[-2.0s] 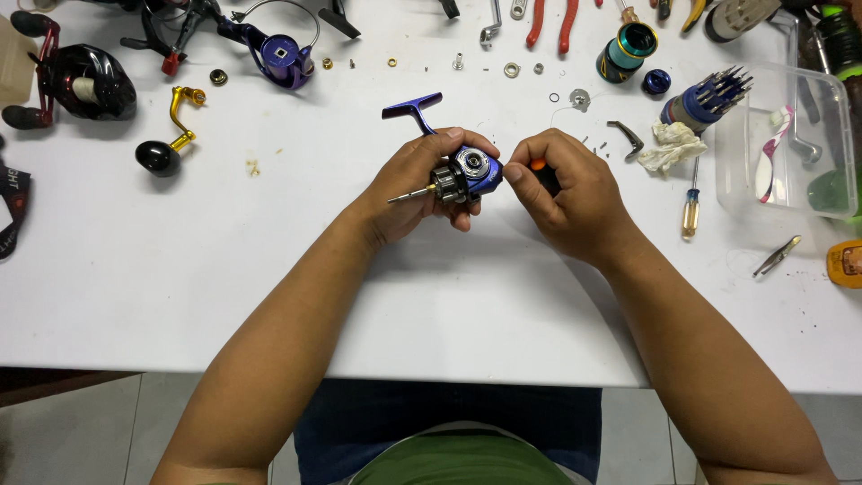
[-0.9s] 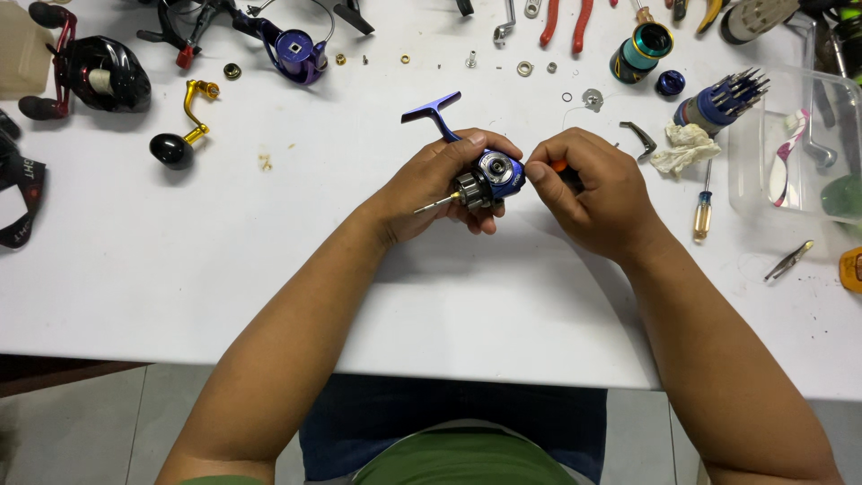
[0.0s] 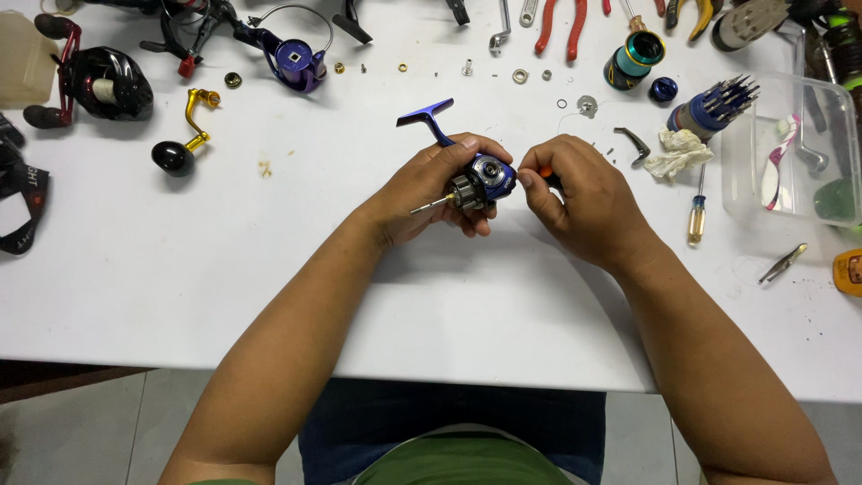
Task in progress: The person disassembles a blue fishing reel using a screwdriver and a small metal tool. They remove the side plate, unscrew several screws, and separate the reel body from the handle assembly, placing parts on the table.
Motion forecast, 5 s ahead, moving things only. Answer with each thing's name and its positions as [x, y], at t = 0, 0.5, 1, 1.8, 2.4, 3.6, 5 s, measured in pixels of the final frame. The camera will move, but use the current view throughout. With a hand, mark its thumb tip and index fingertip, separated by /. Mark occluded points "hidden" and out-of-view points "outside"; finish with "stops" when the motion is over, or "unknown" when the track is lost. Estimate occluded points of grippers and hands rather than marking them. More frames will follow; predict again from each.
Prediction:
black and orange screwdriver: [552, 179] [554, 182] [589, 163] [747, 112] [658, 147] [641, 163] [661, 138]
left hand: [476, 137]/[509, 155] [477, 138]/[509, 158] [478, 136]/[510, 160] [485, 145]/[510, 174] [486, 144]/[509, 173] [482, 142]/[514, 157] [481, 144]/[515, 135]
right hand: [520, 166]/[526, 172] [524, 171]/[525, 175] [574, 155]/[555, 153] [704, 93]/[708, 88] [628, 158]/[626, 137] [594, 167]/[591, 131] [639, 142]/[632, 128]

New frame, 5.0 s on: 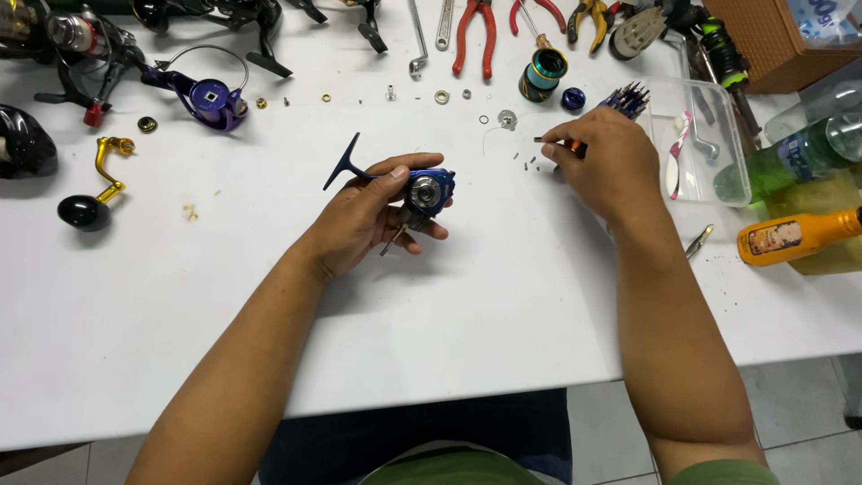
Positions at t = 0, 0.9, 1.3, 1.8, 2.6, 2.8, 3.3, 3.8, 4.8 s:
blue fishing reel body: [426, 193] [426, 192] [426, 192] [429, 193] [436, 229] [431, 232] [434, 235] [434, 212] [437, 206]
black and orange screwdriver: [575, 147] [543, 162] [593, 130] [651, 106] [541, 188] [519, 204] [472, 240] [487, 229] [485, 214]
left hand: [405, 170]/[439, 157] [407, 169]/[442, 155] [406, 170]/[441, 158] [404, 169]/[444, 168] [418, 177]/[446, 223] [419, 177]/[446, 227] [420, 176]/[443, 233] [416, 184]/[450, 203] [442, 248]/[450, 183]
right hand: [556, 152]/[549, 139] [528, 164]/[521, 153] [562, 121]/[564, 114] [632, 97]/[674, 23] [439, 253]/[421, 198] [435, 255]/[417, 214] [438, 254]/[418, 217] [437, 246]/[430, 175] [434, 224]/[436, 181]

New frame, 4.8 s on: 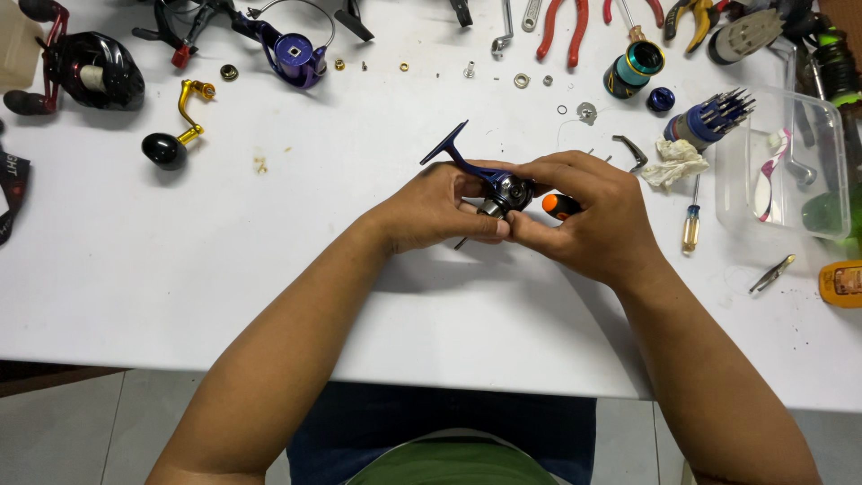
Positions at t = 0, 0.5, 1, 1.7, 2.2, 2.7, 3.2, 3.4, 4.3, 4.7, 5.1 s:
blue fishing reel body: [508, 191] [512, 191] [511, 192] [504, 191] [505, 197] [505, 198] [505, 201] [506, 201] [505, 199] [519, 185] [521, 176]
black and orange screwdriver: [560, 206] [572, 197] [570, 197] [561, 203] [560, 201] [568, 198] [559, 204] [560, 203] [563, 199] [596, 201] [582, 194]
left hand: [507, 235]/[521, 170] [513, 235]/[528, 173] [517, 237]/[528, 179] [516, 234]/[513, 190] [516, 238]/[510, 191] [517, 239]/[511, 190] [514, 242]/[512, 195] [513, 238]/[509, 191] [515, 240]/[512, 191] [521, 241]/[539, 150] [530, 238]/[518, 134]
right hand: [504, 209]/[514, 165] [506, 214]/[518, 171] [512, 214]/[515, 169] [513, 211]/[511, 165] [513, 217]/[517, 170] [518, 213]/[523, 170] [513, 224]/[510, 174] [513, 225]/[509, 174] [515, 224]/[514, 174] [527, 215]/[541, 161] [526, 211]/[537, 149]

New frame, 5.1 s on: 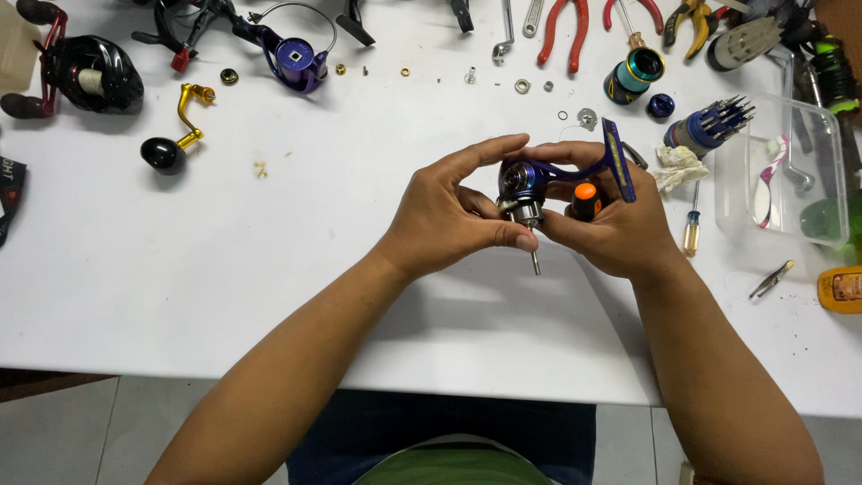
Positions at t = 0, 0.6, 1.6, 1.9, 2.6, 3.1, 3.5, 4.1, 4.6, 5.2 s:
blue fishing reel body: [524, 183] [528, 189] [528, 190] [525, 187] [524, 179] [541, 184] [543, 182] [550, 175] [536, 186] [532, 182]
black and orange screwdriver: [585, 202] [582, 203] [583, 203] [584, 203] [593, 205] [601, 195] [599, 195] [606, 189] [590, 193] [590, 208]
left hand: [532, 246]/[520, 142] [554, 261]/[522, 150] [558, 259]/[522, 152] [555, 257]/[518, 150] [543, 233]/[517, 149] [497, 177]/[531, 163] [525, 181]/[533, 169] [529, 200]/[525, 159] [539, 227]/[541, 152] [529, 212]/[530, 159]
right hand: [528, 218]/[539, 157] [531, 222]/[548, 164] [539, 221]/[546, 162] [537, 217]/[539, 157] [550, 212]/[541, 151] [549, 207]/[554, 154] [555, 207]/[551, 158] [560, 198]/[559, 142] [561, 197]/[542, 161] [528, 221]/[543, 164]

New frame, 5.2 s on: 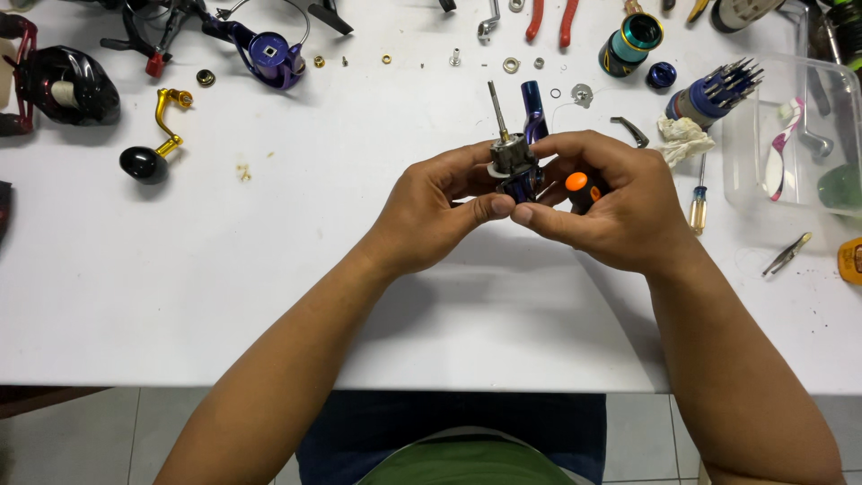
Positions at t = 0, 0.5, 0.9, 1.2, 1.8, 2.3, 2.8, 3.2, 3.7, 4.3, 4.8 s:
blue fishing reel body: [519, 168] [525, 179] [519, 187] [522, 186] [524, 186] [528, 192] [519, 184] [493, 153] [475, 142] [464, 150] [470, 152]
black and orange screwdriver: [582, 193] [587, 193] [589, 201] [581, 198] [601, 210] [607, 208] [609, 210] [649, 147] [571, 177] [584, 187] [584, 187]
left hand: [516, 200]/[517, 144] [516, 204]/[531, 145] [506, 211]/[519, 147] [508, 204]/[529, 148] [495, 208]/[506, 155] [504, 204]/[506, 165] [501, 199]/[503, 134] [470, 173]/[493, 115] [452, 160]/[461, 100] [436, 142]/[462, 99] [431, 135]/[471, 102]
right hand: [517, 210]/[530, 149] [518, 216]/[546, 162] [521, 217]/[545, 171] [527, 219]/[543, 167] [508, 210]/[566, 183] [509, 223]/[567, 196] [511, 229]/[567, 195] [659, 135]/[623, 78] [552, 189]/[548, 158] [713, 150]/[717, 162] [703, 180]/[725, 151]

